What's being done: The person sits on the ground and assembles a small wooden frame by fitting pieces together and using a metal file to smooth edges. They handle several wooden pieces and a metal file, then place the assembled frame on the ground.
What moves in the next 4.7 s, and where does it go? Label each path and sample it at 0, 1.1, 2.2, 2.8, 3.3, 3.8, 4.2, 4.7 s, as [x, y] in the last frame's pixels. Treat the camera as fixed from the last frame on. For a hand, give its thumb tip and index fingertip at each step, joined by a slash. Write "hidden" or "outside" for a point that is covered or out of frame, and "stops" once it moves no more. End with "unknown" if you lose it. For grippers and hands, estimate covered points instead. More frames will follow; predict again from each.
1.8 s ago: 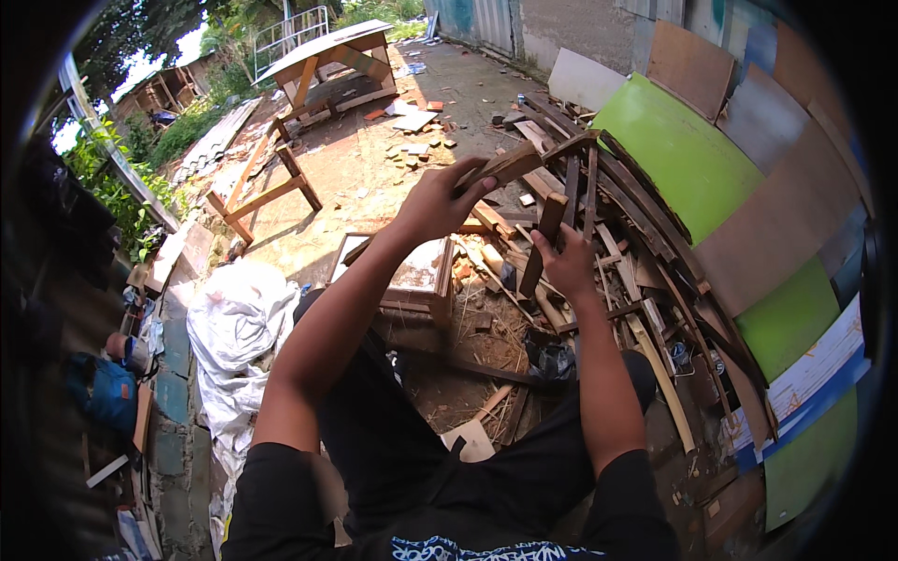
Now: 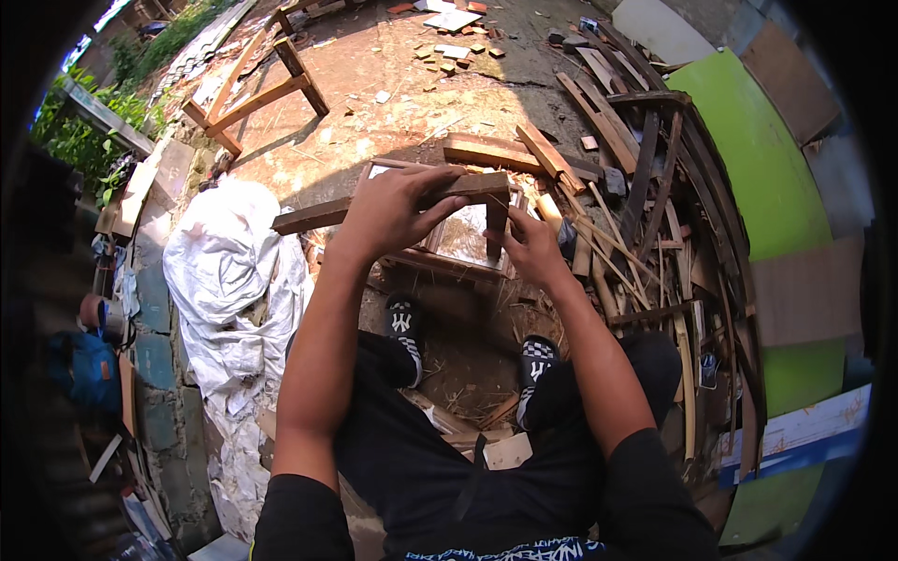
long wooden beam: [393, 201] [383, 180] [386, 175] [388, 177] [406, 166] [398, 163] [389, 167] [385, 169]
short dark wooden stick: [495, 227] [493, 214] [496, 216] [503, 209] [514, 205] [507, 200] [507, 200] [559, 198]
left hand: [461, 202]/[456, 173] [462, 180]/[455, 156] [467, 181]/[463, 155] [472, 185]/[464, 158] [491, 176]/[488, 147] [484, 164]/[477, 139] [474, 166]/[469, 140] [464, 168]/[445, 134]
right hand: [492, 231]/[494, 214] [487, 215]/[492, 200] [489, 217]/[492, 202] [514, 206]/[512, 198] [506, 207]/[516, 188] [532, 213]/[534, 228] [525, 216]/[532, 221] [536, 176]/[544, 186]

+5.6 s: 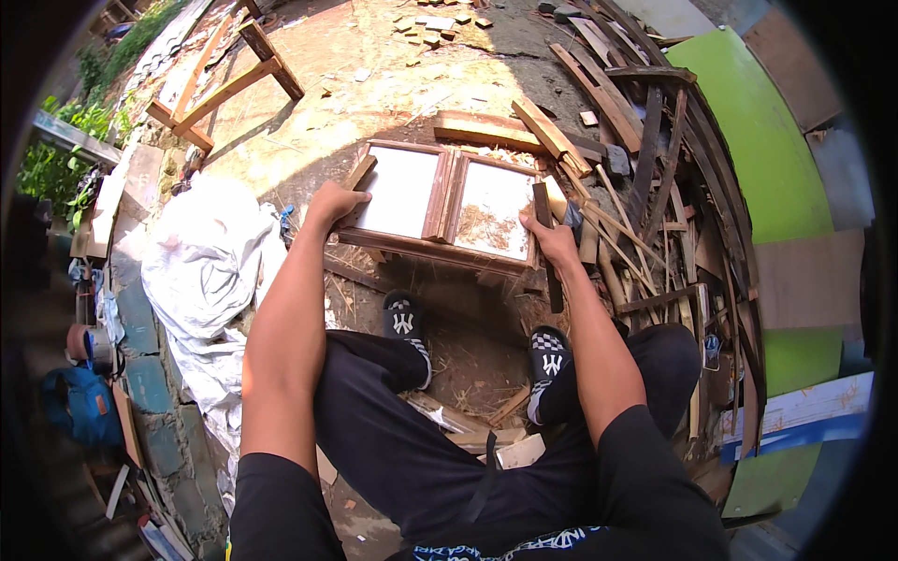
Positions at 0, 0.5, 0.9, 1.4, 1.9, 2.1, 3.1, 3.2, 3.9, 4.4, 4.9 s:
long wooden beam: [338, 201] [354, 170] [385, 179] [365, 240] [378, 212] [389, 205] [531, 261] [549, 274] [524, 286] [495, 291] [492, 279]
short dark wooden stick: [547, 244] [660, 269] [717, 324] [670, 303] [671, 301] [673, 304] [667, 388] [669, 400] [638, 425] [629, 423] [648, 388]
small wooden stool with white panels: [445, 199] [534, 203] [636, 271] [573, 271] [576, 252] [584, 250] [630, 329] [637, 341] [608, 358] [589, 359] [595, 333]
left hand: [367, 196]/[346, 203] [408, 168]/[378, 193] [457, 183]/[409, 192] [422, 231]/[386, 230] [433, 207]/[395, 210] [443, 203]/[407, 204] [570, 282]/[541, 269] [577, 292]/[550, 277] [560, 305]/[546, 285] [532, 307]/[511, 294] [529, 299]/[499, 290]
right hand: [522, 217]/[535, 238] [644, 235]/[639, 253] [712, 294]/[701, 295] [658, 280]/[652, 298] [660, 272]/[653, 289] [665, 280]/[657, 297] [664, 375]/[657, 385] [664, 383]/[657, 394] [640, 408]/[631, 420] [631, 401]/[623, 413] [645, 375]/[638, 392]

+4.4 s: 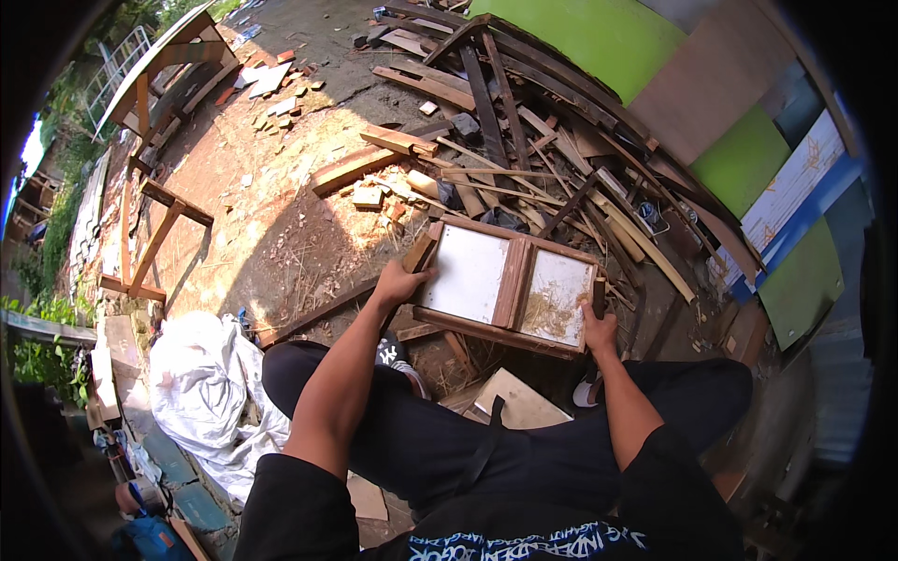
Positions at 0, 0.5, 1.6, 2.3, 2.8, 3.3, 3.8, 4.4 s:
long wooden beam: [400, 278] [395, 271] [374, 297] [382, 287] [336, 283] [403, 198] [457, 198] [486, 213]
short dark wooden stick: [598, 317] [592, 278] [574, 278] [576, 277] [631, 248] [556, 239] [553, 250] [559, 244]
small wooden stool with white panels: [512, 285] [504, 262] [484, 268] [487, 266] stops
left hand: [433, 272]/[418, 274] [431, 268]/[409, 277] [403, 277]/[392, 287] [411, 276]/[393, 285] [349, 232]/[333, 237] [454, 156]/[422, 138] [523, 184]/[500, 154] [561, 224]/[556, 185]
right hand: [583, 298]/[588, 313] [579, 268]/[588, 287] [560, 269]/[566, 285] [560, 265]/[568, 283] [622, 221]/[613, 246] [535, 230]/[547, 210] [541, 256]/[556, 247] [543, 250]/[557, 237]

